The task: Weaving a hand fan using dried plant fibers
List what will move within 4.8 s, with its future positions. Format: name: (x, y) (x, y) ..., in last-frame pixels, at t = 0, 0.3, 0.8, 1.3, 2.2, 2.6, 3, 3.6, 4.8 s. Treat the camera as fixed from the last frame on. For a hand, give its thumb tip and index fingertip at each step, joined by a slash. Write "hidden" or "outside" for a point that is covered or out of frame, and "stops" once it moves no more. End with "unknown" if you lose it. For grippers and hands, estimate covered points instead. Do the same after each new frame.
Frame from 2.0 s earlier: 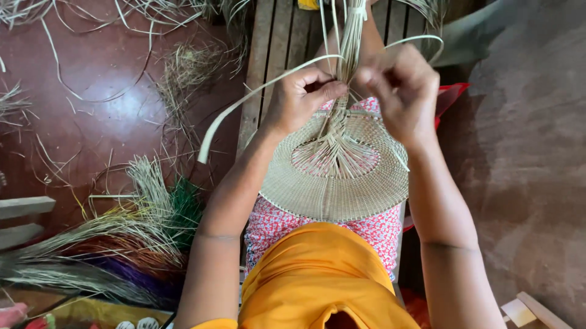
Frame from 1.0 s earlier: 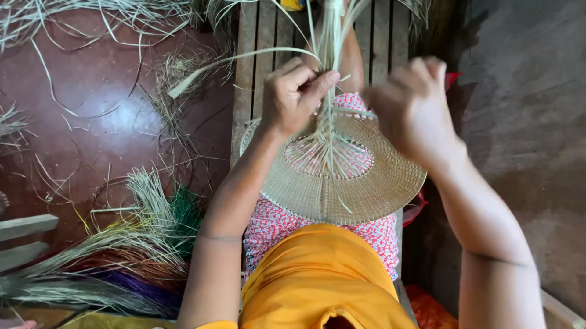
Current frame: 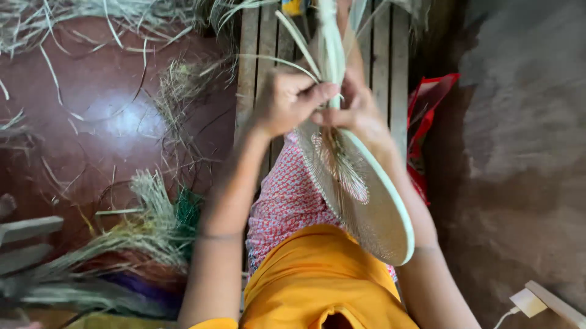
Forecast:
woven straw hand fan: (341, 160) (315, 158) (297, 142) (300, 135) (300, 135) (284, 142) (296, 149) (320, 152) (326, 152)
left hand: (333, 89)/(305, 106) (296, 86)/(281, 91) (281, 81)/(274, 93) (286, 79)/(276, 95) (289, 80)/(278, 92) (259, 79)/(248, 86) (290, 86)/(286, 94) (324, 93)/(321, 94) (338, 95)/(320, 96)
right hand: (315, 120)/(320, 68) (286, 97)/(288, 82) (283, 95)/(296, 69) (278, 44)/(289, 50) (297, 42)/(301, 49) (260, 116)/(291, 95) (276, 122)/(303, 106) (332, 83)/(343, 81) (341, 111)/(348, 112)

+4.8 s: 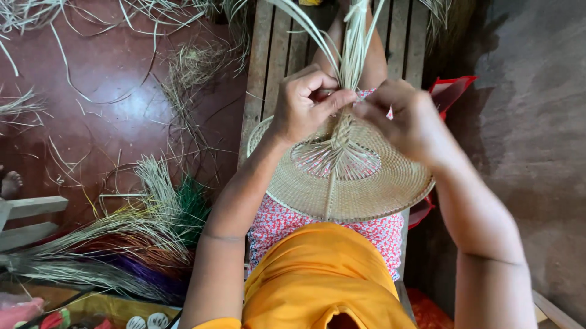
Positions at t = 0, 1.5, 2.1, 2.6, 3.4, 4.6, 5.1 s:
woven straw hand fan: (337, 152) (341, 151) (335, 132) (328, 134) (327, 130) (310, 137) (315, 147)
left hand: (354, 93)/(335, 94) (339, 86)/(325, 94) (338, 66)/(320, 79) (332, 59)/(303, 75) (325, 63)/(313, 78) (301, 69)/(282, 77) (315, 74)/(314, 81)
right hand: (356, 110)/(362, 112) (335, 96)/(369, 83) (367, 35)/(367, 26) (326, 80)/(334, 85) (333, 36)/(339, 37) (295, 113)/(327, 98) (316, 115)/(342, 84)

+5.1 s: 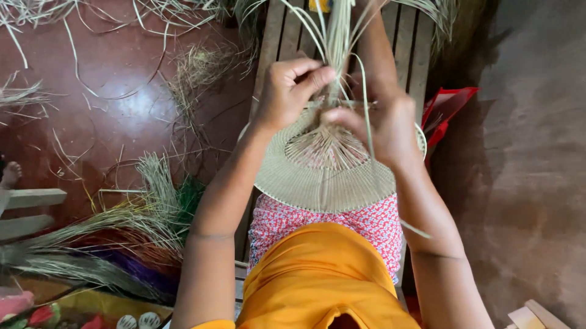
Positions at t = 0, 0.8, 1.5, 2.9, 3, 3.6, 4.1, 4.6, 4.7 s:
woven straw hand fan: (328, 142) (346, 148) (346, 146) (328, 146) (326, 145) (322, 137) stops
left hand: (333, 71)/(330, 78) (361, 82)/(353, 88) (361, 71)/(342, 89) (335, 70)/(339, 65) (334, 70)/(334, 76) (318, 66)/(306, 84) (325, 75)/(310, 85) (323, 73)/(303, 86) (321, 70)/(305, 85)
right hand: (331, 110)/(357, 82) (361, 98)/(370, 110) (386, 109)/(366, 105) (324, 72)/(345, 60) (324, 75)/(338, 66) (311, 108)/(319, 109) (331, 77)/(336, 96) (375, 22)/(355, 21) (341, 44)/(345, 63)

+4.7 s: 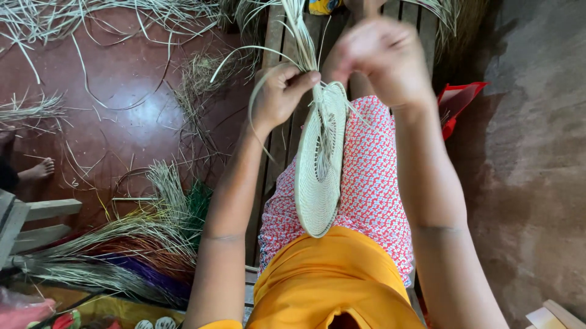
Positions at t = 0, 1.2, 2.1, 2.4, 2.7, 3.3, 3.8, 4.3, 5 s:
woven straw hand fan: (325, 139) (337, 153) (343, 153) (352, 156) (356, 158) (354, 161) (352, 163) (358, 166) (329, 143)
left hand: (317, 76)/(303, 91) (336, 81)/(333, 94) (341, 85)/(333, 99) (357, 91)/(350, 101) (354, 87)/(346, 103) (358, 86)/(343, 104) (358, 95)/(336, 107) (364, 93)/(357, 100) (330, 73)/(327, 76)
right hand: (335, 51)/(340, 69) (336, 108)/(336, 107) (362, 84)/(365, 79) (369, 58)/(372, 73) (398, 128)/(394, 146) (378, 112)/(376, 124) (359, 123)/(368, 116) (339, 128)/(337, 95) (313, 91)/(344, 65)

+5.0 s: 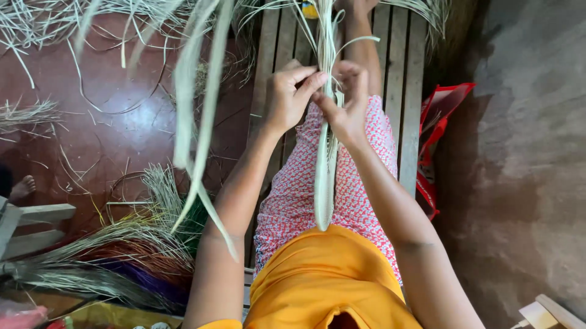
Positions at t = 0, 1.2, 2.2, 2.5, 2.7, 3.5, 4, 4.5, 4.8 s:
woven straw hand fan: (327, 142) (328, 135) (326, 132) (328, 130) (324, 131) (335, 153) (342, 156) stops
left hand: (327, 73)/(325, 77) (318, 76)/(309, 88) (316, 75)/(300, 84) (321, 78)/(305, 81) (309, 73)/(295, 85) (331, 86)/(329, 87) (338, 87)/(338, 96) (349, 101)/(336, 97) (346, 87)/(328, 102)
right hand: (311, 91)/(341, 66) (322, 102)/(323, 84) (332, 87)/(334, 101) (334, 33)/(331, 34) (325, 67)/(325, 50) (342, 80)/(347, 74) (347, 76)/(334, 90) (361, 78)/(365, 94) (375, 78)/(383, 87)

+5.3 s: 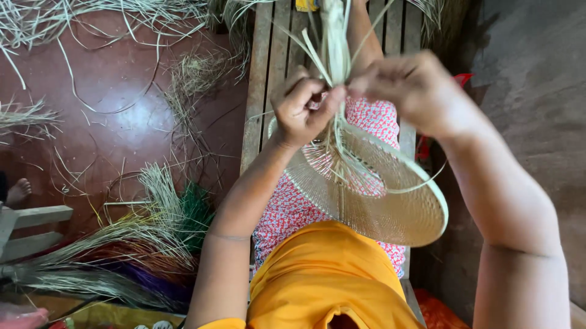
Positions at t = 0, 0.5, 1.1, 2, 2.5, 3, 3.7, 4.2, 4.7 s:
woven straw hand fan: (341, 158) (341, 161) (310, 138) (310, 131) (303, 135) (306, 143) (322, 145) (335, 156) (323, 164)
left hand: (339, 89)/(324, 97) (331, 93)/(330, 85) (295, 72)/(292, 82) (302, 84)/(289, 80) (281, 80)/(264, 97) (296, 77)/(296, 83) (321, 78)/(312, 87) (345, 89)/(329, 104) (325, 103)/(312, 106)
right hand: (357, 93)/(352, 94) (308, 125)/(311, 77) (290, 90)/(311, 53) (296, 54)/(307, 67) (281, 111)/(290, 101) (280, 110)/(297, 83) (327, 109)/(338, 106) (357, 107)/(357, 53) (311, 126)/(298, 94)

